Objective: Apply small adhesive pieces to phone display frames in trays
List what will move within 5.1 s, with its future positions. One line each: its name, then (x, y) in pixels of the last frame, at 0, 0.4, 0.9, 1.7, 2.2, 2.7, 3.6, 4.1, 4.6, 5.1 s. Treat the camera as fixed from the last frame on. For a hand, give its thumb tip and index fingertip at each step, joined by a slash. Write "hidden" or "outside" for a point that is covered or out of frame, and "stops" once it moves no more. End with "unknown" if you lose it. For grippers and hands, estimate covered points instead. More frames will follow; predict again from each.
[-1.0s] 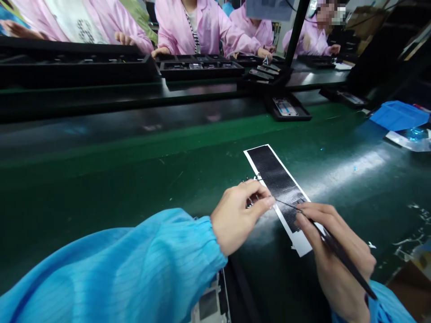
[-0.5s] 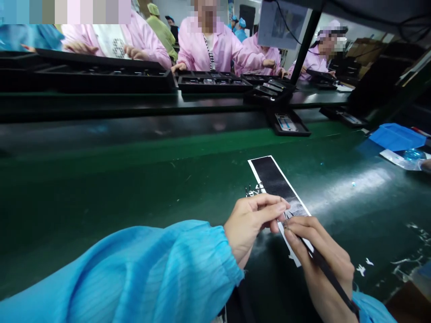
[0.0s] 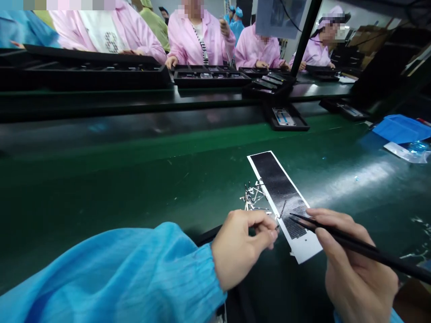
black tweezers: (360, 247) (337, 229) (321, 227) (322, 227) (328, 232) (319, 232) outside outside outside outside
thin flex cable: (276, 224) (274, 230) (275, 230) (276, 230) (278, 231) (263, 208) hidden hidden hidden hidden
left hand: (280, 231)/(278, 243) (272, 231)/(276, 237) (271, 234)/(277, 241) (275, 234)/(278, 241) (275, 233)/(276, 246) (264, 217)/(264, 219) (180, 267)/(191, 284) (180, 266)/(190, 282) (175, 270)/(185, 288) (174, 275)/(185, 292)
right hand: (319, 234)/(319, 224) (308, 228)/(306, 222) (302, 223)/(302, 224) (304, 229)/(299, 225) (309, 233)/(305, 229) (291, 235)/(285, 227) unknown

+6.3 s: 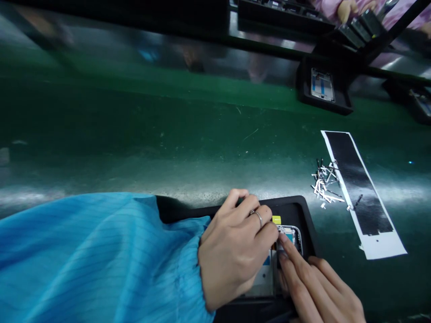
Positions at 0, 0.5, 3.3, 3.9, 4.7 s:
black tweezers: (283, 315) (338, 279) hidden (284, 317) (285, 312)
left hand: (268, 227)/(269, 242) (284, 245)/(294, 270) (271, 226)/(270, 239) (272, 228)/(271, 243) (271, 230)/(272, 243)
right hand: (286, 279)/(275, 264) (316, 270)/(305, 267) (298, 286)/(279, 269) (295, 278)/(277, 261) (290, 275)/(274, 259)

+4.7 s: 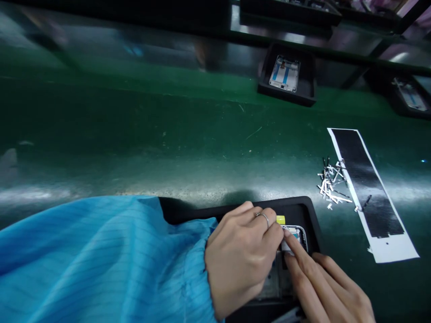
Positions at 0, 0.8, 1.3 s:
left hand: (275, 232)/(276, 245) (277, 224)/(271, 234) (270, 217)/(262, 239)
right hand: (295, 279)/(278, 261) (309, 281)/(283, 261) (299, 274)/(282, 262)

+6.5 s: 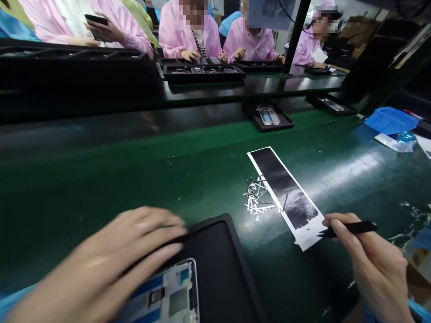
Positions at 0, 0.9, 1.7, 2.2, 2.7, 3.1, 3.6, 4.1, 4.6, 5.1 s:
black tweezers: (349, 229) (364, 243) (295, 224) (313, 219) (309, 221) (327, 223) (351, 223) (349, 220) (361, 224) (360, 239)
thin flex cable: hidden (280, 200) (273, 213) (274, 216) (277, 228) hidden hidden hidden (307, 234) (299, 236)
right hand: (333, 226)/(323, 223) (337, 242)/(328, 227) (291, 218)/(286, 229) (298, 221)/(297, 231) (295, 224)/(301, 243) (306, 223)/(310, 238) (325, 224)/(322, 226) (324, 221)/(323, 222) (336, 224)/(334, 225) (328, 237)/(325, 233)

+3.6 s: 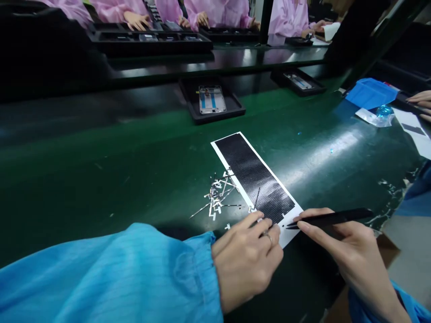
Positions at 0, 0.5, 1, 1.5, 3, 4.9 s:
black tweezers: (330, 219) (328, 215) (341, 221) (340, 242) (347, 246) hidden
left hand: (279, 246)/(277, 250) (282, 249)/(282, 246) (270, 236)/(279, 252) (264, 250)/(279, 247) (273, 242)/(278, 248) unknown
right hand: (301, 223)/(298, 224) (300, 218)/(300, 218) (313, 222)/(311, 224) (303, 241)/(299, 238) (311, 245)/(310, 241) unknown

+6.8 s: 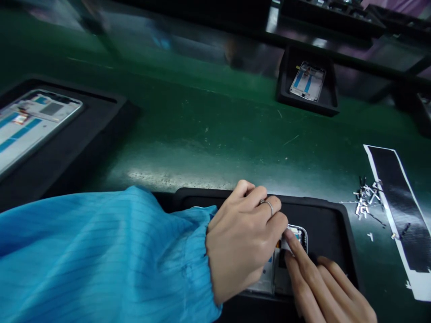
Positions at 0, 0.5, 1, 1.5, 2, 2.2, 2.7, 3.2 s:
left hand: (279, 220)/(272, 241) (279, 220)/(273, 242) (278, 220)/(274, 239) (276, 221)/(274, 240) (276, 219)/(275, 236) (286, 229)/(284, 228) (273, 213)/(267, 234) (261, 214)/(260, 226)

